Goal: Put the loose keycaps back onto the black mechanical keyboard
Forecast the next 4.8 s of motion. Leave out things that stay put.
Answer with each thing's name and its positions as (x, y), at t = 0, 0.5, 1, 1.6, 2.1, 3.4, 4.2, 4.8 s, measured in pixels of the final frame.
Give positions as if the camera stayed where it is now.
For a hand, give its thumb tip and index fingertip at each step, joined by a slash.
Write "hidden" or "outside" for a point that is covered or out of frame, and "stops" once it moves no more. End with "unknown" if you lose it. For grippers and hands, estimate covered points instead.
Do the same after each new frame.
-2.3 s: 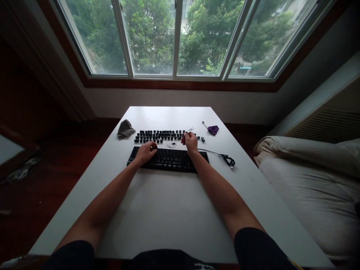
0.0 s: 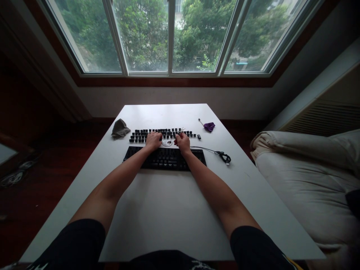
wire keycap puller: (179, 134) (179, 134) (179, 134) (162, 144) (157, 148) (163, 144) (163, 142) (164, 141)
left hand: (161, 142)/(162, 139) (162, 141)/(162, 139) (162, 140)/(162, 138) (157, 151)/(158, 148) (155, 153)/(157, 149) (158, 154)/(160, 153) (158, 151)/(159, 147) (158, 154)/(162, 151)
right hand: (176, 135)/(178, 138) (176, 134)/(177, 138) (176, 135)/(177, 138) (161, 146)/(163, 146) (157, 155)/(160, 155) (160, 147)/(162, 149) (162, 142)/(165, 145) (162, 143)/(165, 146)

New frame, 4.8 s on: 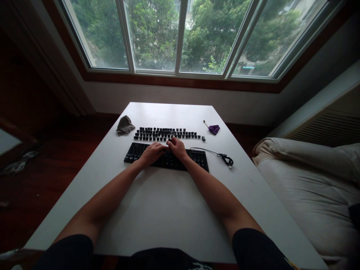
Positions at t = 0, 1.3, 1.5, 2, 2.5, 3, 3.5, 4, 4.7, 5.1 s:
wire keycap puller: (170, 140) (184, 136) (183, 137) (183, 136) (183, 135) (183, 136) (182, 136) (182, 139) (174, 145) (172, 146)
black keycap: (166, 148) (169, 137) (169, 137) (169, 138) (169, 138) (166, 139) stops
left hand: (164, 153)/(167, 150) (169, 139)/(171, 137) (169, 139)/(170, 138) (169, 141)/(170, 138) (169, 141)/(170, 138) (166, 139)/(167, 138) (165, 165)/(171, 150) (166, 166)/(172, 150) stops
right hand: (168, 142)/(171, 145) (181, 136)/(182, 139) (180, 136)/(181, 139) (180, 136)/(180, 140) (179, 137)/(180, 140) (180, 137)/(181, 140) (179, 136)/(181, 139) (180, 144)/(180, 141) (175, 148)/(173, 147) (173, 150)/(172, 150)

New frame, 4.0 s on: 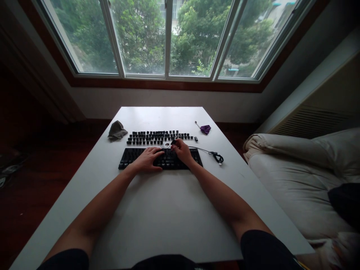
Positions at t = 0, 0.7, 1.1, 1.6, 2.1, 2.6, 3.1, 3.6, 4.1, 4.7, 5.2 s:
wire keycap puller: (174, 142) (168, 148) (166, 149) (165, 151) (168, 148) stops
left hand: (161, 170)/(166, 153) (161, 171)/(165, 154) (163, 172)/(166, 155) (163, 164)/(165, 157) (163, 160)/(163, 158) stops
right hand: (173, 147)/(173, 144) (168, 151)/(167, 150) (166, 153)/(165, 153) (164, 157)/(163, 156) (167, 153)/(165, 153) (168, 151)/(167, 151) (168, 150)/(169, 152) stops

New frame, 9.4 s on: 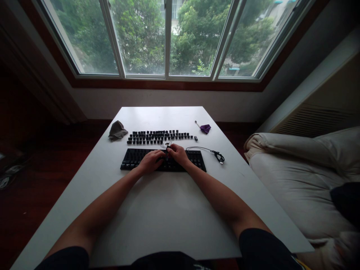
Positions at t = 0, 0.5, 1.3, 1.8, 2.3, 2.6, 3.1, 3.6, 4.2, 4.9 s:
left hand: (162, 161)/(166, 157) (162, 161)/(166, 157) (160, 158)/(163, 154) (161, 159)/(165, 156) (161, 159)/(164, 156) (160, 156)/(163, 153) (160, 155)/(163, 152) (161, 154)/(162, 151) (160, 153)/(162, 150) (159, 148)/(162, 146)

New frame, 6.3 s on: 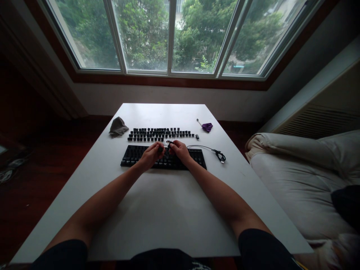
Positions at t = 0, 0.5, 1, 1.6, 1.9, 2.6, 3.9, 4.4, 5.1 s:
left hand: (160, 145)/(162, 148) (160, 146)/(162, 147) (160, 145)/(162, 147) (157, 142)/(160, 148) (157, 142)/(160, 143) (156, 142)/(159, 144) (164, 151)/(162, 144) stops

